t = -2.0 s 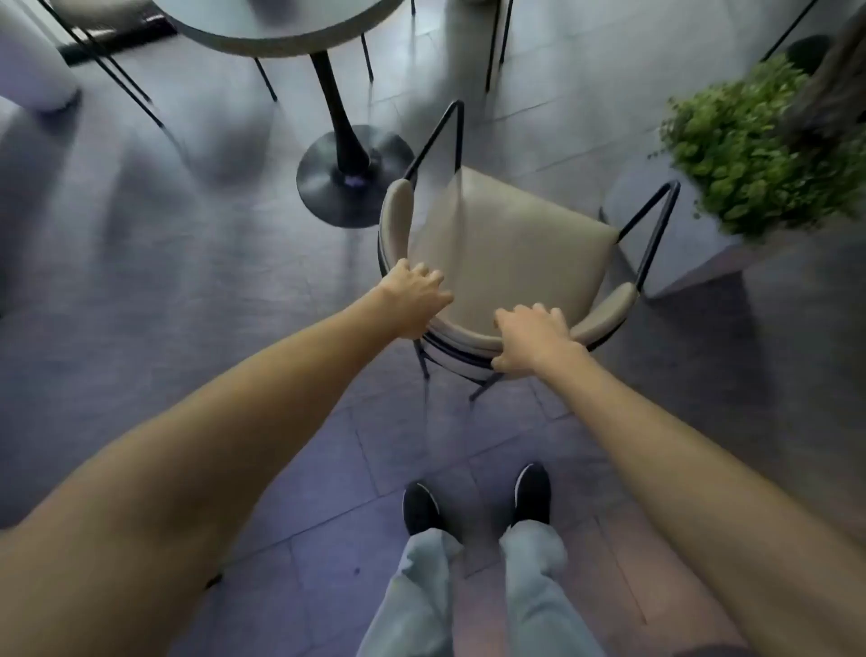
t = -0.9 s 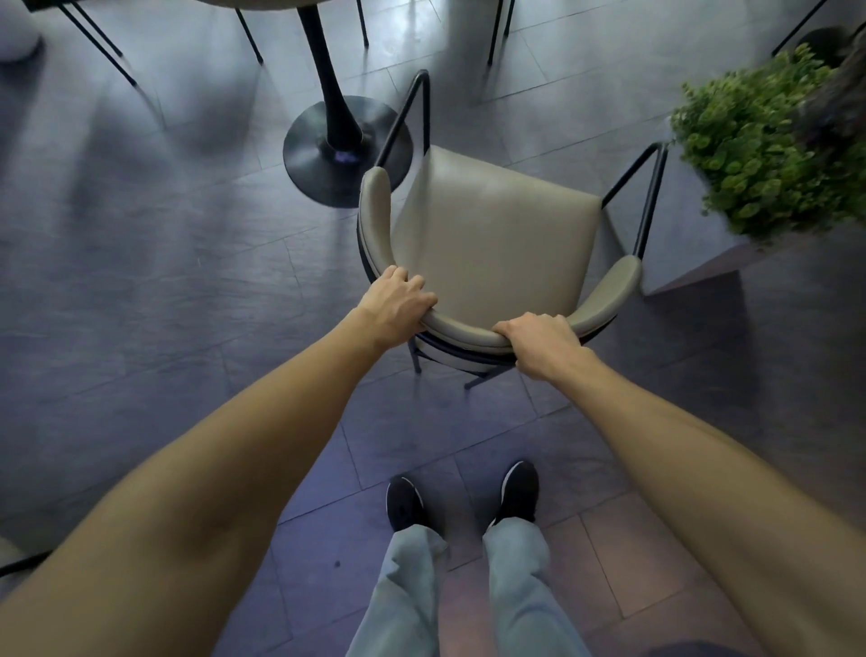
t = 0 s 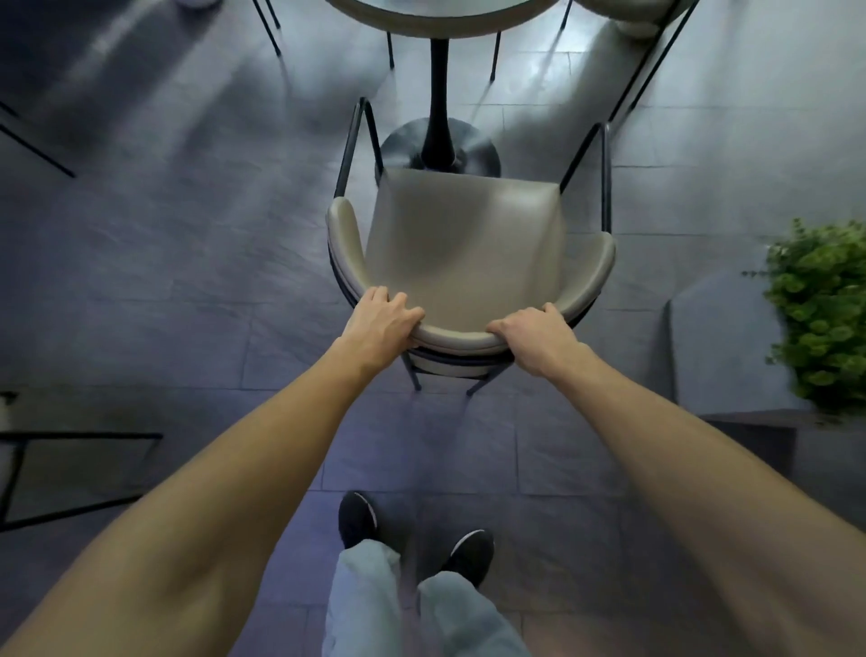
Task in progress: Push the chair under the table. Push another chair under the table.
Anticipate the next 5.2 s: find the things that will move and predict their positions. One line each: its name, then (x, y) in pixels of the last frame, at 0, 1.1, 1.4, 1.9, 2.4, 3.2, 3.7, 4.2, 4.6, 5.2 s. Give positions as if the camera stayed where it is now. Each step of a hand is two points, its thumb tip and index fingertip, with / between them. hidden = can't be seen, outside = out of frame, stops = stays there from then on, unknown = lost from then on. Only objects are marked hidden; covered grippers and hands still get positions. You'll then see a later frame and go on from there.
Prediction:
beige armchair with black metal frame: (467, 253) (440, 174) (440, 166) (469, 181) stops
beige armchair with black metal frame: (639, 14) (639, 14) (639, 14) (639, 14) (639, 14) (639, 14) (639, 14) (639, 14) outside outside
left hand: (414, 331)/(410, 317) (399, 212)/(391, 200) (393, 199)/(387, 184) (437, 138)/(422, 129) outside outside outside outside outside outside
right hand: (521, 336)/(497, 333) (500, 192)/(488, 202) (495, 182)/(482, 191) (503, 138)/(499, 121) outside outside outside outside outside outside

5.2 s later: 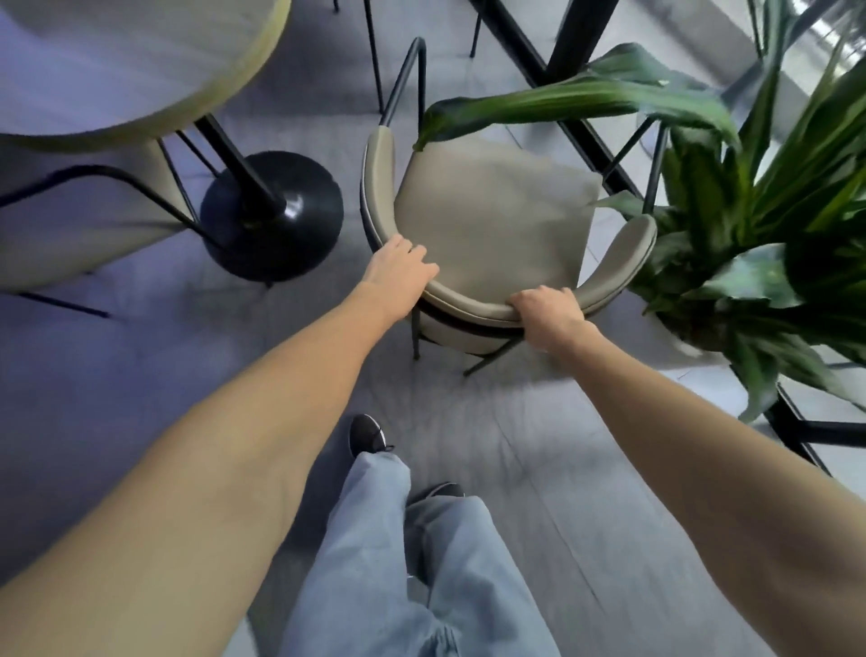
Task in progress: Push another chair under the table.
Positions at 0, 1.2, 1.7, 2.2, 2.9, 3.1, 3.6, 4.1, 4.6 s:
beige armchair with black metal frame: (494, 233) (390, 277) (371, 261) (363, 241) (354, 231) (350, 225) (345, 219) (366, 228) (366, 228)
left hand: (406, 286)/(421, 276) (354, 412)/(356, 388) (361, 383)/(356, 364) (368, 343)/(365, 326) (386, 314)/(379, 306) (395, 301)/(385, 293) (403, 280)/(393, 273) (424, 249)/(399, 252) (338, 48)/(305, 63)
right hand: (536, 320)/(517, 316) (484, 351)/(453, 356) (475, 307)/(449, 325) (473, 257)/(443, 272) (471, 237)/(452, 252) (467, 231)/(452, 241) (471, 203)/(458, 217) (472, 209)/(438, 217) (411, 18)/(370, 30)

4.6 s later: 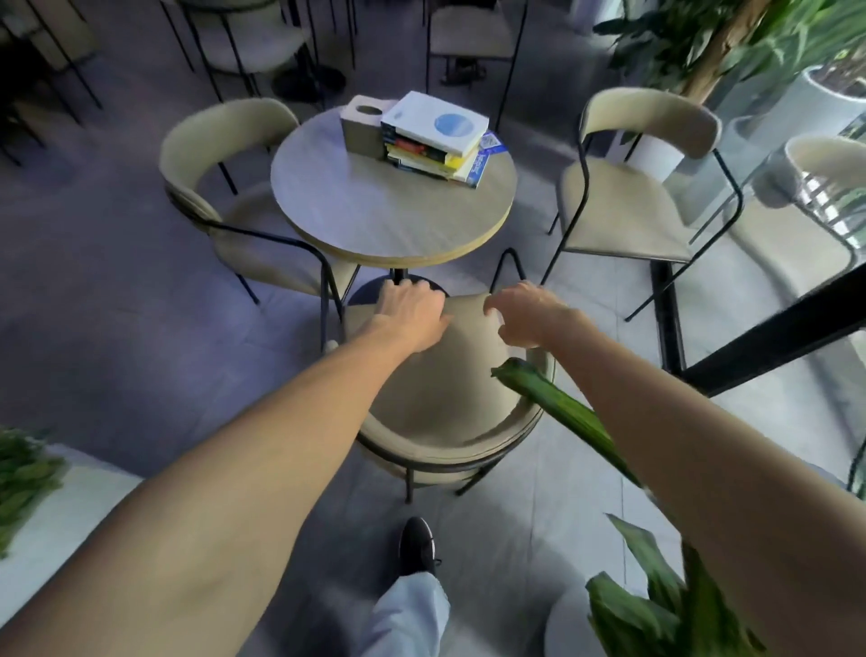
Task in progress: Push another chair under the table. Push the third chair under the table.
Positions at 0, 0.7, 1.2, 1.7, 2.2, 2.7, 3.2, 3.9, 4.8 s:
left hand: (447, 310)/(429, 302) (472, 176)/(457, 180) (589, 148)/(570, 153) (638, 86)/(622, 90) (677, 56)/(671, 60) (711, 71)/(712, 77) (696, 86)/(699, 96) (616, 80)/(622, 94) (629, 102)/(626, 111)
right hand: (507, 321)/(483, 308) (554, 185)/(527, 181) (642, 156)/(617, 153) (684, 105)/(665, 101) (710, 89)/(710, 85) (741, 103)/(742, 106) (713, 115)/(716, 121) (604, 99)/(614, 112) (600, 104)/(606, 112)

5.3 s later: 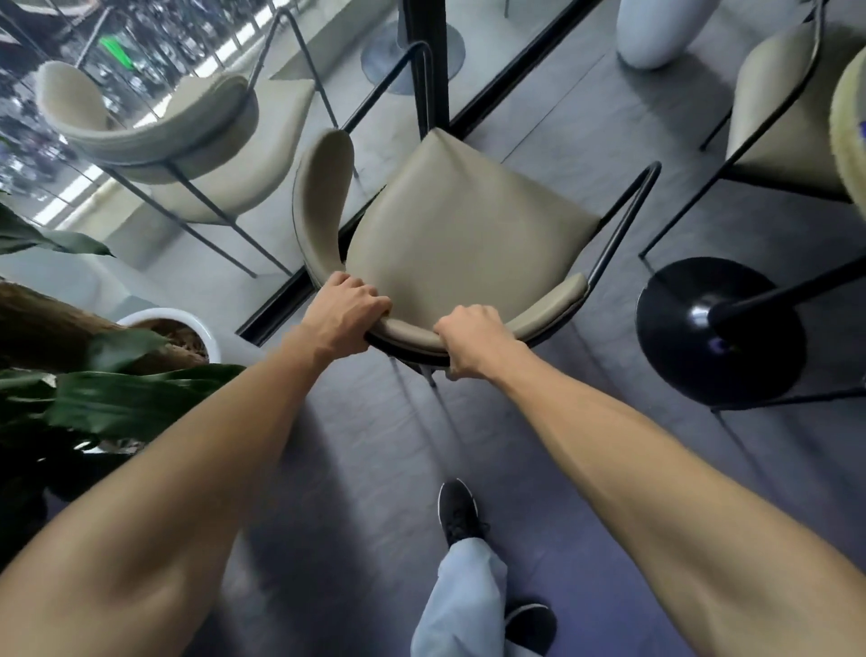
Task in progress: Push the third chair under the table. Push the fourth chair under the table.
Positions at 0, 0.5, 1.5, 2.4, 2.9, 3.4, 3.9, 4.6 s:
beige armchair with black metal frame: (453, 244) (501, 295) (634, 369) (684, 319) (684, 310) (687, 338) stops
left hand: (368, 335)/(384, 317) (413, 408)/(423, 375) (533, 471)/(542, 413) (576, 367)/(589, 320) (567, 342)/(594, 316) (629, 394)/(633, 353) outside outside
right hand: (449, 367)/(449, 343) (508, 437)/(508, 411) (623, 536)/(634, 512) (653, 433)/(663, 416) (639, 414)/(648, 387) (700, 434)/(705, 403) outside outside

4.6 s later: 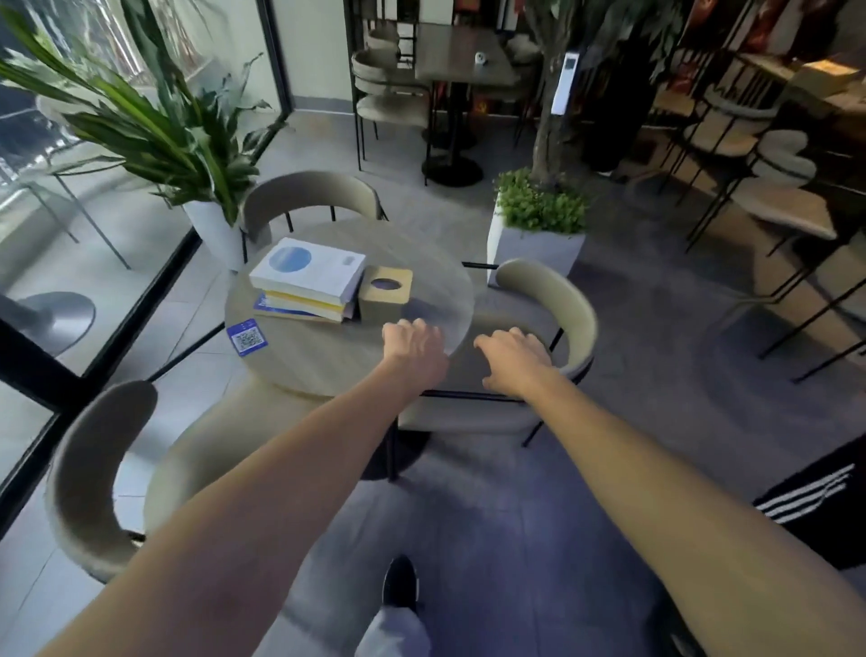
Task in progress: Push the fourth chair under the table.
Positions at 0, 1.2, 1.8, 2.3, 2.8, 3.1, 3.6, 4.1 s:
beige armchair with black metal frame: (521, 332) (521, 332) (521, 332) (507, 342) (499, 351) (509, 355) (506, 357) (506, 361)
left hand: (435, 354)/(424, 347) (499, 246)/(487, 252) (571, 293)/(561, 301) (600, 332)/(587, 339) (594, 348)/(583, 346) (607, 348)/(597, 349) (611, 353)/(598, 351) (615, 356)/(603, 354)
right hand: (484, 377)/(480, 345) (533, 234)/(515, 225) (576, 267)/(554, 266) (588, 294)/(579, 302) (584, 303)/(582, 313) (597, 304)/(595, 315) stops

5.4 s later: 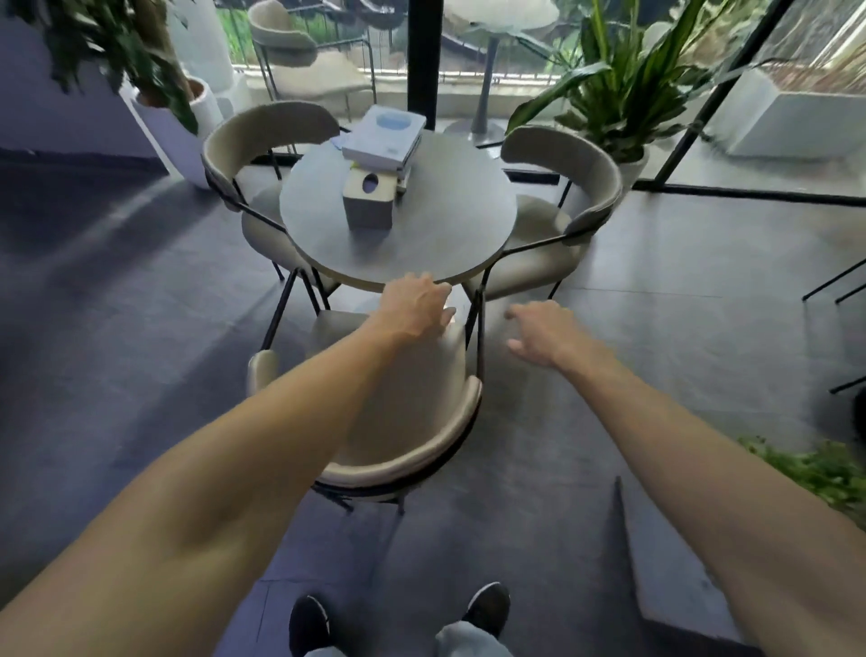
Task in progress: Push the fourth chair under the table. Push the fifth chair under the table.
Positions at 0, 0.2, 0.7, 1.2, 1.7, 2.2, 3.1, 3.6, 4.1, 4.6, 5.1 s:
beige armchair with black metal frame: (544, 224) (544, 224) (544, 224) (544, 224) (544, 224) (544, 224) (551, 197) (558, 194) (577, 183) (591, 175) (618, 148)
left hand: (454, 305)/(441, 294) (520, 261)/(500, 258) (562, 193)/(545, 190) (588, 143)/(573, 149) (579, 132)/(562, 138) (572, 136)/(556, 143) (627, 169)/(609, 176) (621, 183)/(607, 180) (631, 182)/(619, 181) (633, 182)/(619, 180) (639, 151)/(627, 164)
right hand: (508, 340)/(508, 317) (576, 290)/(571, 267) (634, 205)/(620, 191) (654, 142)/(635, 134) (613, 123)/(598, 113) (590, 128)/(567, 125) (607, 145)/(596, 157) (600, 153)/(598, 166) (609, 153)/(608, 166) (610, 154)/(607, 167) (620, 135)/(608, 144)

